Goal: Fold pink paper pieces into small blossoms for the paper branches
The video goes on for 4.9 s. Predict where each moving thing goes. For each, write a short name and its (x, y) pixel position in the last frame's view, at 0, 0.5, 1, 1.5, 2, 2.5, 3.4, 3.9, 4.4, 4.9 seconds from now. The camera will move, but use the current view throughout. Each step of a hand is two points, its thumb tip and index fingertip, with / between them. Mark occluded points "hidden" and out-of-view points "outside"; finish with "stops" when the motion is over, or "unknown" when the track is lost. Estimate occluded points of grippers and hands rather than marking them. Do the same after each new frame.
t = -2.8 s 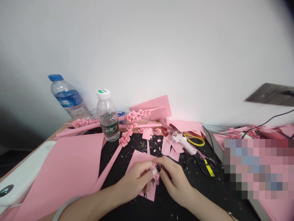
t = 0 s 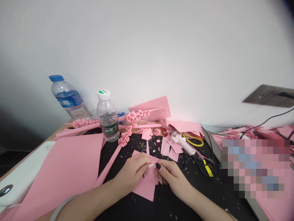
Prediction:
small pink paper blossom: (153, 166) (155, 161) (155, 162) (154, 160) (153, 162) (153, 163) (152, 166) (152, 164) (153, 163) (153, 160)
left hand: (149, 163)/(149, 172) (148, 163)/(156, 163) (147, 163)/(157, 159) (152, 163)/(154, 159) (150, 161)/(151, 158) (152, 164)/(156, 162) (154, 169)/(155, 165) (154, 168)/(156, 164) (156, 165)/(154, 162) (154, 163)/(154, 159)
right hand: (157, 164)/(156, 178) (159, 158)/(158, 169) (158, 160)/(159, 164) (157, 161)/(158, 166) (158, 164)/(151, 161) (158, 163)/(159, 170) (158, 167)/(163, 176) (159, 164)/(160, 170) (161, 163)/(161, 167) (160, 169)/(155, 164)

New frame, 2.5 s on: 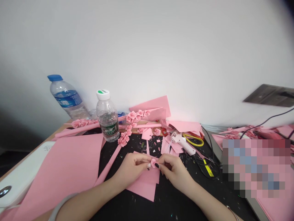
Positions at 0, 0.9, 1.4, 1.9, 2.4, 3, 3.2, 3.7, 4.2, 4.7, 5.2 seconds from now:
right hand: (159, 163)/(160, 170) (158, 167)/(164, 176) (160, 164)/(160, 170) (162, 163)/(162, 167) (161, 169)/(156, 164) (163, 165)/(158, 163) (163, 165)/(158, 162) (163, 167)/(158, 164) (163, 165)/(158, 161) (162, 169)/(156, 167) (163, 168)/(156, 167)

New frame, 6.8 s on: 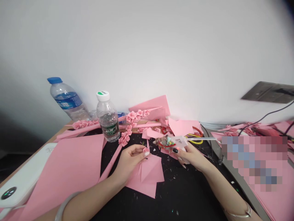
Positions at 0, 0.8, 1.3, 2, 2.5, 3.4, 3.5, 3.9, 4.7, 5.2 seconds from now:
small pink paper blossom: (146, 150) (146, 152) (146, 152) (146, 151) (146, 151) (149, 154) (150, 156) (153, 160) stops
white hot glue gun: (175, 144) (170, 149) (170, 149) (169, 148) (185, 134) (179, 138) (181, 141) stops
left hand: (148, 152)/(147, 149) (149, 153)/(148, 151) (149, 153)/(147, 152) (148, 151)/(146, 149) (149, 152)/(147, 150) (152, 156)/(149, 153) (153, 158)/(150, 154) (155, 164)/(152, 158) stops
right hand: (175, 150)/(173, 148) (171, 155)/(170, 156) (170, 156)/(170, 157) (171, 152)/(168, 148) (183, 134)/(180, 137) (178, 144)/(177, 135) (172, 153)/(168, 144) (162, 165)/(158, 161) stops

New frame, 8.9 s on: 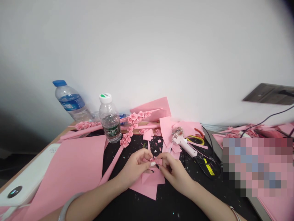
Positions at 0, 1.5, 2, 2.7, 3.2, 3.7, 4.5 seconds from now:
smartphone: (253, 164) hidden (218, 158) (214, 166) stops

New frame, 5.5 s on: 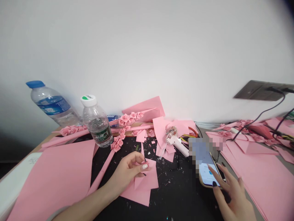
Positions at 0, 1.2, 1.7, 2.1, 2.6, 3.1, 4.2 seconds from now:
right hand: (216, 185)/(217, 167) (212, 174)/(215, 157) (225, 180)/(230, 164) (225, 179)/(227, 164) (215, 177)/(214, 161) (210, 169)/(212, 153) (171, 179)/(163, 171)

